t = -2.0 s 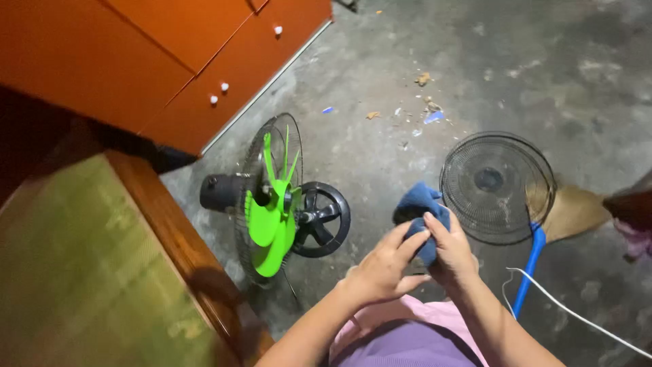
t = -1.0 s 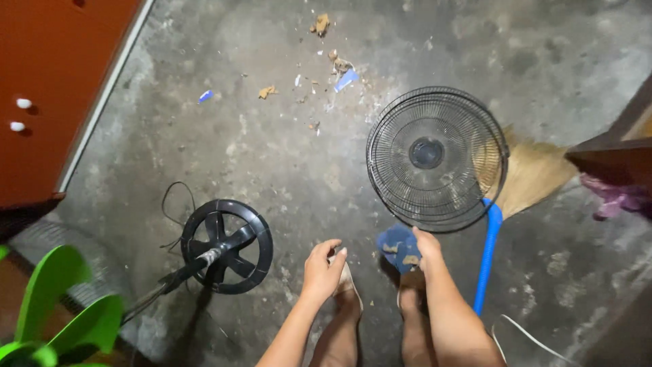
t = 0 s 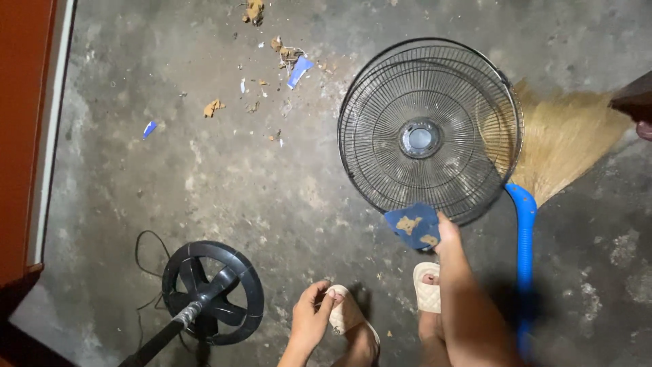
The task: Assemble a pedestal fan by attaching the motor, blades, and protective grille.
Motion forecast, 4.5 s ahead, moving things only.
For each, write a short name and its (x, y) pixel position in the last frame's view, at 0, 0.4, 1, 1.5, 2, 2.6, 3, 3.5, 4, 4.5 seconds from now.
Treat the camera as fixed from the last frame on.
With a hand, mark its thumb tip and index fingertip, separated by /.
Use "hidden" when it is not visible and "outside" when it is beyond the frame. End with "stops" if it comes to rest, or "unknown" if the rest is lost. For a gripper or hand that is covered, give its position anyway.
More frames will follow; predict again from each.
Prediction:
blue cloth: (414, 225) (408, 219) (402, 307) (491, 300) (478, 244) (342, 240) stops
black wire front fan grille: (426, 136) (414, 150) (401, 275) outside outside outside outside outside outside hidden
black plastic grille rim ring: (430, 131) (445, 152) (517, 253) (562, 265) (561, 191) (479, 184) (551, 110) (292, 212) (219, 248) hidden
left hand: (332, 292)/(329, 285) (355, 289)/(344, 255) outside outside outside outside outside unknown
right hand: (439, 210)/(429, 212) (449, 205)/(440, 217) (460, 324)/(467, 342) (611, 332)/(636, 344) (530, 266)/(538, 247) (482, 281)/(490, 260) (457, 268)/(431, 240) outside/(156, 331) outside unknown

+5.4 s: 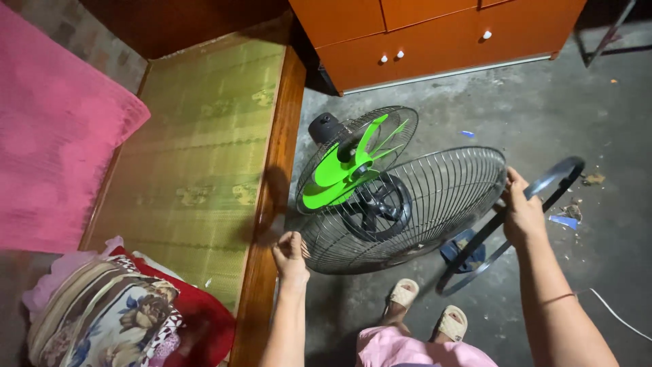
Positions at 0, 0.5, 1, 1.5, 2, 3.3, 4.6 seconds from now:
black wire front fan grille: (402, 212) (399, 208) (385, 200) (375, 187) (376, 186) (372, 183) (360, 185)
black plastic grille rim ring: (511, 224) (514, 157) (484, 173) (459, 162) (452, 155) (472, 199) (394, 181)
left hand: (296, 234)/(298, 238) (332, 255)/(315, 241) (348, 240)/(303, 212) (345, 229)/(302, 206) (345, 229)/(305, 212) (343, 222)/(307, 211) (344, 217)/(312, 206)
right hand: (517, 177)/(504, 167) (481, 150)/(471, 144) (457, 142)/(450, 139) (442, 132)/(433, 130) (437, 128)/(427, 127) (464, 196)/(461, 162) (382, 174)/(387, 152)

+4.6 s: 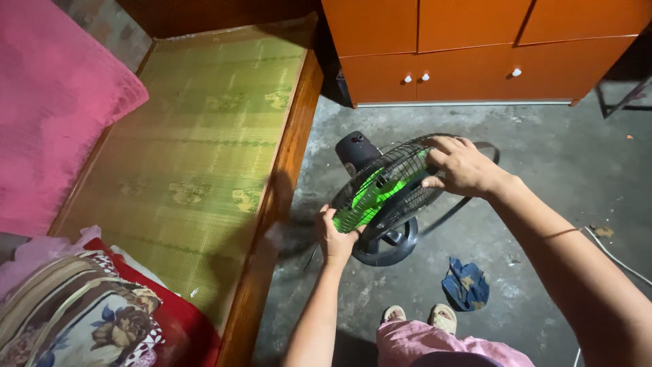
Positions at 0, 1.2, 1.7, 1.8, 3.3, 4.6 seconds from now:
black wire front fan grille: (392, 194) (391, 190) (392, 190) (392, 190) (399, 181) (406, 181)
black plastic grille rim ring: (433, 196) (413, 189) (427, 208) (432, 211) (423, 227) (409, 250)
left hand: (365, 225)/(334, 208) (366, 226)/(332, 208) (366, 230)/(334, 212) (366, 231)/(334, 212) (384, 211)/(366, 177) (383, 211)/(377, 177)
right hand: (423, 187)/(430, 164) (415, 179)/(399, 151) (415, 188)/(399, 155) (418, 188)/(401, 158) (416, 176)/(420, 171) (417, 183)/(422, 176)

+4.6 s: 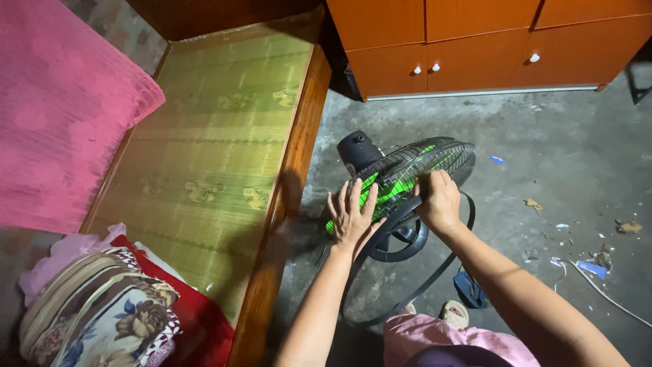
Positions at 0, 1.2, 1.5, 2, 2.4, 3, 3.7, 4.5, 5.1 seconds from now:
black plastic grille rim ring: (407, 257) (400, 266) (400, 267) (397, 267) (404, 265) (405, 256) (418, 227) (412, 209) (416, 200)
left hand: (383, 217)/(375, 183) (378, 227)/(363, 198) (375, 225)/(361, 197) (373, 222)/(360, 193) (376, 225)/(362, 194) (382, 225)/(360, 191) (383, 223)/(358, 191) (378, 216)/(363, 183) (358, 218)/(351, 193)
right hand: (417, 189)/(421, 182) (418, 188)/(425, 187) (416, 188)/(424, 187) (414, 187)/(421, 184) (417, 191)/(422, 185) (421, 194)/(420, 185) (439, 179)/(442, 141) (423, 156)/(429, 147) (423, 147)/(431, 144)

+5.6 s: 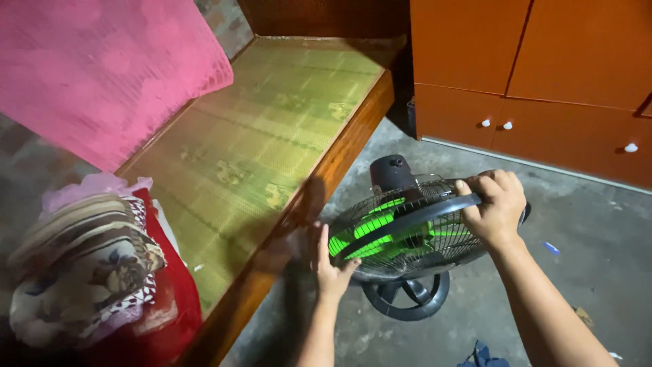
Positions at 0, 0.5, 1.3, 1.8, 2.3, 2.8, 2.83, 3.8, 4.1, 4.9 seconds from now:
black wire front fan grille: (420, 234) (413, 242) (424, 239) (430, 239) (433, 234) (434, 235) (434, 235) (429, 221) (432, 216) (433, 234)
black plastic grille rim ring: (428, 236) (419, 242) (425, 228) (431, 220) (439, 218) (442, 230) (442, 231) (441, 212) (446, 222) (449, 287)
left hand: (362, 258)/(324, 225) (365, 269)/(318, 231) (370, 235)/(327, 213) (401, 234)/(362, 210) (409, 219)/(400, 205) (435, 222)/(383, 194) (435, 221)/(386, 195) (365, 280)/(359, 270) (366, 274)/(391, 261) (359, 271)/(373, 249)
right hand: (458, 183)/(468, 185) (445, 187)/(455, 188) (471, 181)/(478, 169) (479, 165)/(489, 159) (489, 158)/(493, 155) (478, 162)/(484, 159) (478, 162)/(484, 160) (495, 155)/(494, 150) (492, 165)/(493, 161) (450, 222)/(462, 224)

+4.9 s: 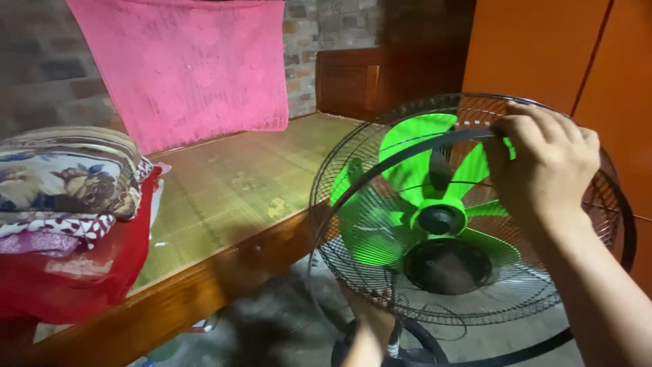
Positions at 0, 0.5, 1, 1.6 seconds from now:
black wire front fan grille: (453, 214) (449, 192) (450, 205) (453, 208)
black plastic grille rim ring: (469, 250) (449, 202) (451, 201) (448, 209)
left hand: (339, 280)/(365, 265) (347, 254)/(368, 235) (348, 261)/(368, 243) (354, 289)/(377, 282)
right hand: (488, 132)/(506, 131) (496, 67)/(503, 57) (498, 76)/(511, 81) (490, 93)/(497, 95)

